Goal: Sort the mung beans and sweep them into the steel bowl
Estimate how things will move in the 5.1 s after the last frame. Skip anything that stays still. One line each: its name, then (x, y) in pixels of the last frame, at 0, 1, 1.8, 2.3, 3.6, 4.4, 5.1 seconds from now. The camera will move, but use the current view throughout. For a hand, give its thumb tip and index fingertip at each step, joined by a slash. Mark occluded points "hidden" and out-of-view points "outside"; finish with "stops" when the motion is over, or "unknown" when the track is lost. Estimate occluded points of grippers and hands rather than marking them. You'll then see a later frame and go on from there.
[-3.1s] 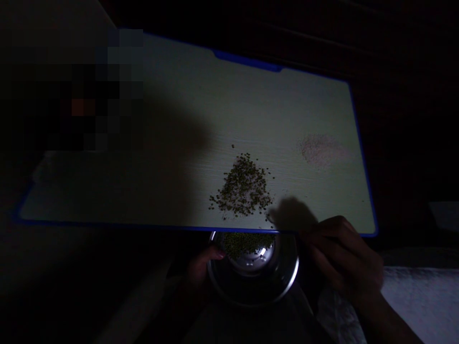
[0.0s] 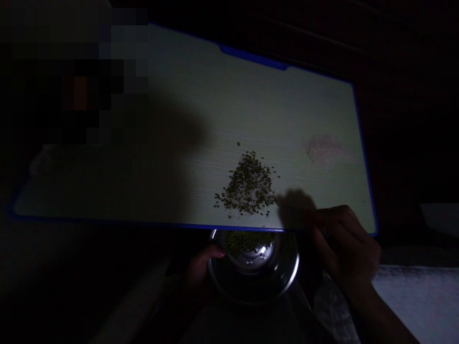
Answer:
steel bowl: (254, 266) (251, 265) (250, 265) (249, 265) (247, 265) (242, 264) (242, 263)
small metal spoon: (290, 207) (287, 211) (283, 212) (276, 216) (277, 230) (265, 226) (275, 213)
left hand: (226, 252)/(233, 242) (226, 253)/(232, 243) (224, 254)/(229, 248) (224, 254)/(231, 244) (222, 254)/(228, 248) (216, 253)/(226, 243) (215, 251)/(220, 243)
right hand: (310, 232)/(304, 219) (307, 233)/(302, 221) (305, 233)/(299, 221) (300, 237)/(289, 222) (300, 255)/(291, 241) (292, 253)/(280, 241) (294, 234)/(286, 224)

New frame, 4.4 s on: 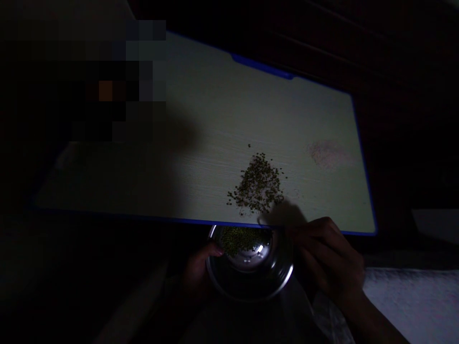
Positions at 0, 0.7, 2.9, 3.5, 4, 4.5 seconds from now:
steel bowl: (250, 262) (250, 261) (249, 261) (245, 262) (246, 256) (255, 248)
small metal spoon: (275, 223) (285, 211) (281, 219) (269, 227) (311, 181) (314, 163)
left hand: (225, 251)/(234, 242) (224, 249)/(228, 241) (222, 249)/(229, 240) (222, 249)/(224, 243) (220, 229)/(229, 230) (233, 211)/(241, 210)
right hand: (301, 248)/(292, 236) (303, 231)/(297, 220) (301, 240)/(295, 228) (289, 248)/(283, 233) (322, 192)/(324, 180) (328, 177)/(326, 168)

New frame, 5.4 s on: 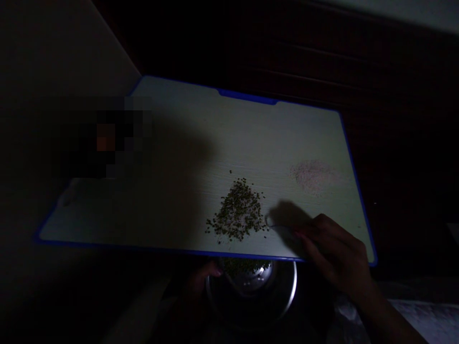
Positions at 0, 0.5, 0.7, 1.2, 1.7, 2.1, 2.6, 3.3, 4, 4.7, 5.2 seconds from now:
small metal spoon: (283, 226) (281, 224) (277, 229) (276, 225) (277, 233) (261, 247) (264, 245) (268, 233) (284, 251) (280, 254) (276, 254)
right hand: (303, 243)/(293, 233) (302, 243)/(293, 233) (297, 246)/(287, 238) (300, 243)/(288, 233) (298, 247)/(285, 236) (288, 260)/(273, 251) (289, 266)/(276, 254) (294, 243)/(280, 235) (312, 272)/(302, 262) (300, 268)/(290, 257) (298, 269)/(285, 258)

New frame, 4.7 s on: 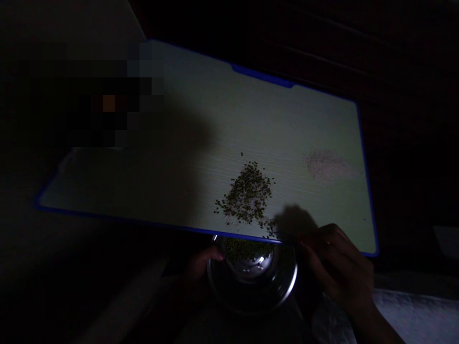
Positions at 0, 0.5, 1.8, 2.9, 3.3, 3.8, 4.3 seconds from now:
small metal spoon: (288, 238) (284, 238) (298, 219) (286, 229) (295, 224) (311, 234) (293, 240)
right hand: (307, 253)/(300, 241) (305, 253)/(296, 241) (318, 241)/(313, 231) (310, 244)/(302, 233) (319, 243)/(312, 232) (327, 249)/(324, 238) (314, 256)/(308, 243)

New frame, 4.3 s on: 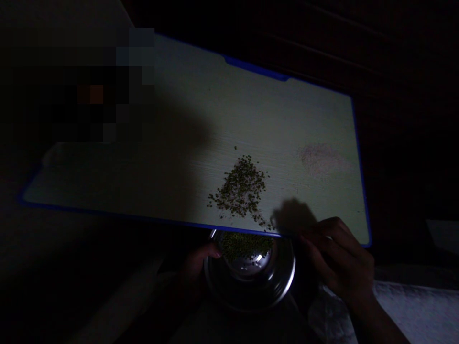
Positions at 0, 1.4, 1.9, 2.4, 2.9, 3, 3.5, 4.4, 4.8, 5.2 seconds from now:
small metal spoon: (287, 232) (268, 230) (279, 232) (281, 227) (281, 229) (282, 233) (278, 234) (282, 233) (282, 231) (280, 229)
right hand: (308, 247)/(301, 235) (291, 246)/(281, 235) (300, 252)/(293, 240) (303, 244)/(297, 232) (303, 245)/(294, 233) (306, 245)/(296, 235) (307, 252)/(297, 242) (310, 248)/(298, 239) (308, 246)/(300, 235) (303, 246)/(293, 235)

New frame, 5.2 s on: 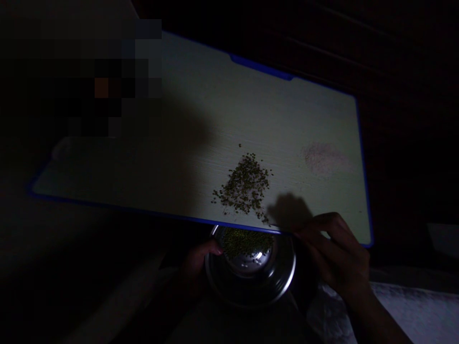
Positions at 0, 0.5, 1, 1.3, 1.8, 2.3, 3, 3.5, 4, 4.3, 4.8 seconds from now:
small metal spoon: (283, 226) (272, 227) (285, 210) (281, 225) (279, 229) (273, 227) (273, 228) (289, 208) (283, 216) (280, 225) (268, 226)
right hand: (305, 244)/(296, 231) (297, 248)/(289, 234) (306, 232)/(301, 220) (300, 240)/(294, 230) (300, 244)/(294, 234) (296, 245)/(288, 234) (301, 246)/(289, 235) (308, 229)/(302, 219) (308, 233)/(299, 223) (304, 237)/(292, 227) (294, 245)/(286, 232)

